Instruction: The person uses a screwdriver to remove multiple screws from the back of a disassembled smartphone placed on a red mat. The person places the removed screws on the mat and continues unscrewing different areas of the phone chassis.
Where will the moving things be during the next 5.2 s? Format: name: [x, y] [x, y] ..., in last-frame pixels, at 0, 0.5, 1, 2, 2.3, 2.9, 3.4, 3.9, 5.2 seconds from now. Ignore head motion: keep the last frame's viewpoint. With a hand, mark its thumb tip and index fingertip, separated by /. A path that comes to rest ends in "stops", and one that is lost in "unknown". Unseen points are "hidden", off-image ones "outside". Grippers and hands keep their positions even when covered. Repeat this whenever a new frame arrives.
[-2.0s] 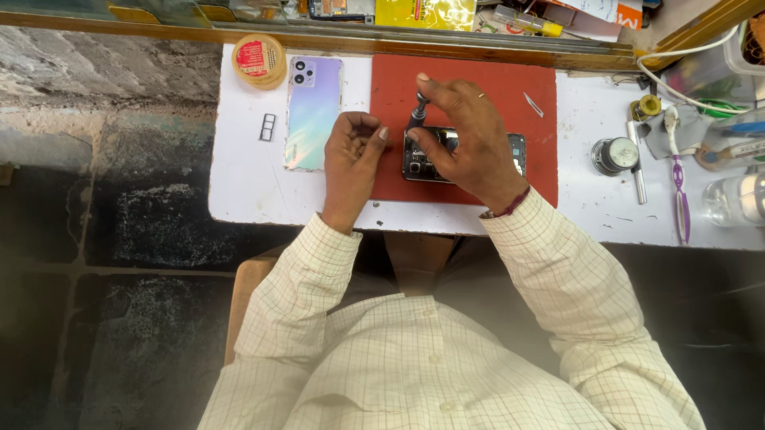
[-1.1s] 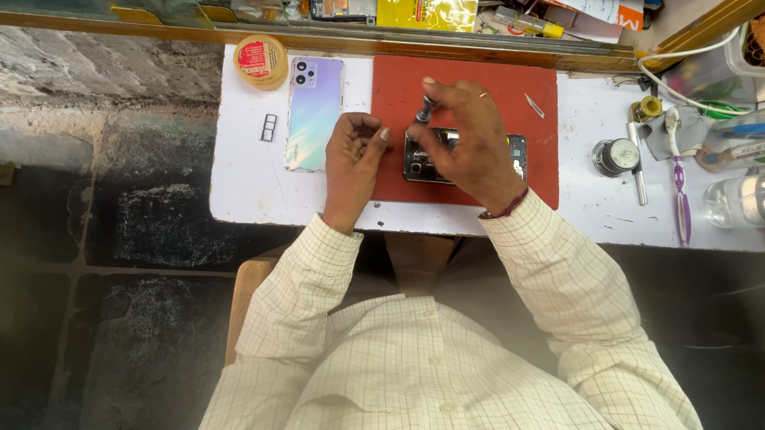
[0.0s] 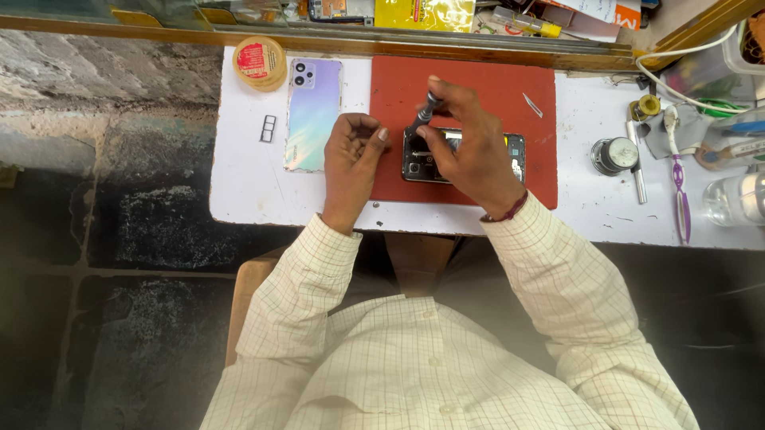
grey metal precision screwdriver: [424, 115] [459, 123] [509, 121] [534, 131] [527, 142] [504, 148] [492, 149] [491, 145] [474, 138]
left hand: [384, 129]/[376, 126] [384, 130]/[377, 124] [391, 103]/[385, 92] [396, 122]/[388, 121] [420, 144]/[407, 136] [441, 154]/[428, 144] [433, 156]/[420, 147] [440, 164]/[428, 151] [400, 141]/[395, 140]
right hand: [422, 128]/[435, 80] [451, 133]/[486, 95] [499, 126]/[549, 104] [525, 136]/[582, 123] [516, 149]/[576, 130] [495, 154]/[554, 132] [486, 157]/[540, 129] [483, 153]/[544, 122] [464, 145]/[501, 104]

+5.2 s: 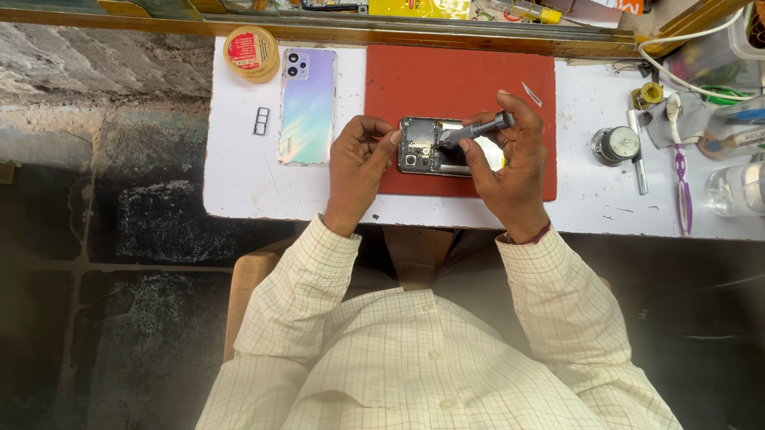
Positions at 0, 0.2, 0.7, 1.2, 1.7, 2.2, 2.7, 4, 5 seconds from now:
grey metal precision screwdriver: [472, 131] [472, 131] [472, 133] [474, 133] [475, 133] [476, 133] [475, 133] [444, 129] [444, 124]
right hand: [462, 139]/[500, 96] [462, 140]/[499, 96] [464, 142]/[503, 98] [465, 142]/[504, 100] [465, 142]/[507, 99] [465, 141]/[507, 98] [466, 140]/[505, 99] [446, 131]/[444, 86] [438, 131]/[444, 79]

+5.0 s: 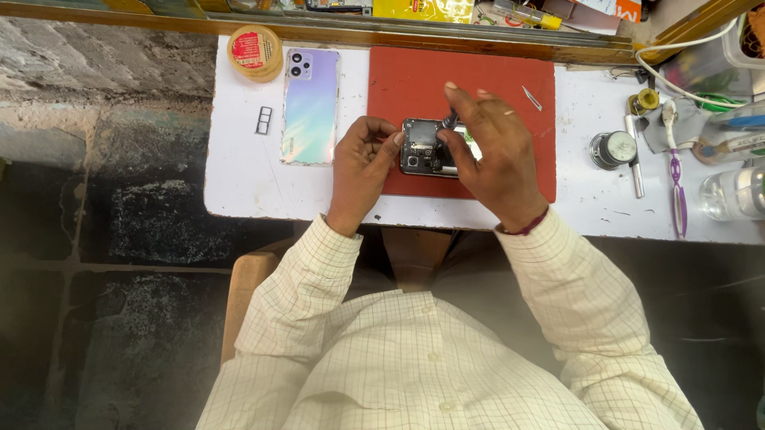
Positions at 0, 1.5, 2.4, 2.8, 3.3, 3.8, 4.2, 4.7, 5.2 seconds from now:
grey metal precision screwdriver: [447, 125] [476, 145] [489, 151] [489, 151] [485, 152] [477, 146] [456, 152] [454, 152] [438, 147]
left hand: [401, 135]/[397, 133] [408, 140]/[401, 134] [433, 154]/[430, 152] [423, 149]/[425, 155] [416, 146]/[424, 147] [389, 146]/[395, 142] [378, 142]/[384, 138] [379, 142]/[385, 140] [407, 162]/[403, 138]
right hand: [440, 132]/[448, 81] [467, 151]/[514, 109] [478, 162]/[542, 124] [478, 160]/[549, 127] [474, 159]/[546, 134] [467, 157]/[514, 110] [452, 161]/[481, 108] [445, 163]/[471, 111] [424, 162]/[439, 104]

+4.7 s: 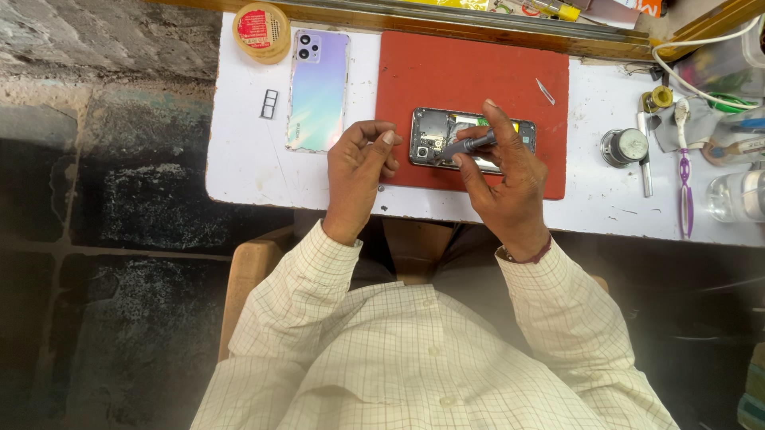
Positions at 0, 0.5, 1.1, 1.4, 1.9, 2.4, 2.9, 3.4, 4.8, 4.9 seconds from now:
grey metal precision screwdriver: [467, 145] [452, 139] [443, 140] [444, 140] [447, 133] [450, 136] [517, 127] [549, 138] [553, 140] [560, 141]
left hand: [389, 133]/[394, 131] [417, 154]/[414, 130] [435, 158]/[418, 96] [427, 154]/[407, 93] [405, 145]/[401, 118] [403, 145]/[398, 118] [400, 139]/[396, 116] [426, 165]/[411, 123] [435, 164]/[427, 103] [440, 156]/[438, 92]
right hand: [457, 156]/[488, 103] [436, 154]/[455, 95] [445, 151]/[445, 104] [450, 150]/[443, 105] [444, 147]/[459, 93] [434, 150]/[459, 97] [493, 135]/[567, 99] [528, 141]/[602, 120] [533, 143]/[608, 126] [540, 144]/[616, 127]

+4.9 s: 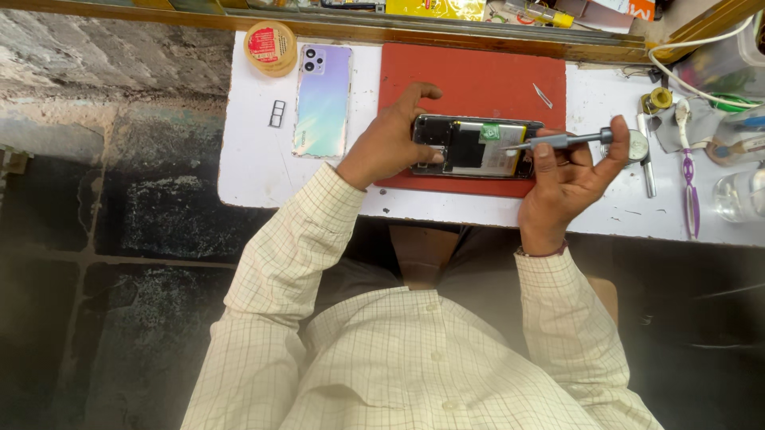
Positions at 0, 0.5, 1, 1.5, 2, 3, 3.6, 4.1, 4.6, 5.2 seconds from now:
grey metal precision screwdriver: [558, 142] [661, 143] [558, 142] [534, 144] [554, 146] [572, 183] [558, 184] [560, 177] [554, 174] [563, 165]
opened black smartphone chassis: [476, 147] [489, 113] [476, 141] stops
left hand: [439, 159]/[436, 97] [440, 126]/[429, 110] [436, 140]/[427, 120] [416, 117]/[413, 96] [395, 81]/[384, 84] [477, 185]/[466, 172] [489, 184]/[474, 167] [488, 173]/[472, 157] [485, 168]/[467, 155] [491, 169]/[475, 150]
right hand: [539, 145]/[614, 127] [641, 146]/[734, 145] [537, 147]/[611, 125] [515, 149]/[577, 122] [540, 151]/[608, 131] [558, 187]/[635, 173] [543, 188]/[621, 174] [543, 183]/[622, 174] [537, 177]/[618, 167] [548, 171]/[628, 157]

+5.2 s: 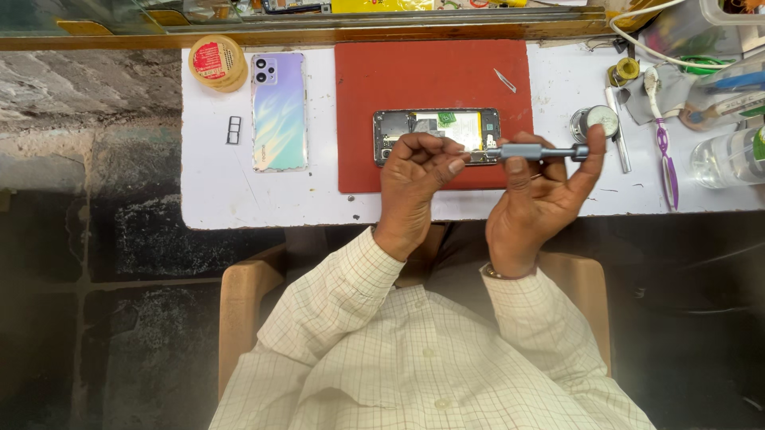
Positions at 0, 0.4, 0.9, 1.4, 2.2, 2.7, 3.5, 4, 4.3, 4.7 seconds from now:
grey metal precision screwdriver: [527, 152] [555, 123] [535, 121] [533, 120] [526, 117] [525, 117] [524, 114] [529, 121] [527, 114] [530, 114]
left hand: [455, 164]/[436, 146] [378, 139]/[367, 132] [375, 140]/[365, 132] [376, 139]/[366, 132] [374, 139]/[365, 131] [375, 139]/[366, 131] [367, 122]/[357, 115] [368, 78]/[355, 77] stops
right hand: [511, 160]/[592, 136] [538, 132]/[614, 89] [521, 126]/[570, 84] [519, 128]/[562, 83] [514, 128]/[556, 76] [513, 130]/[544, 78] [503, 124]/[538, 78] [508, 120]/[545, 75] [509, 120]/[542, 73] [512, 115]/[552, 75]

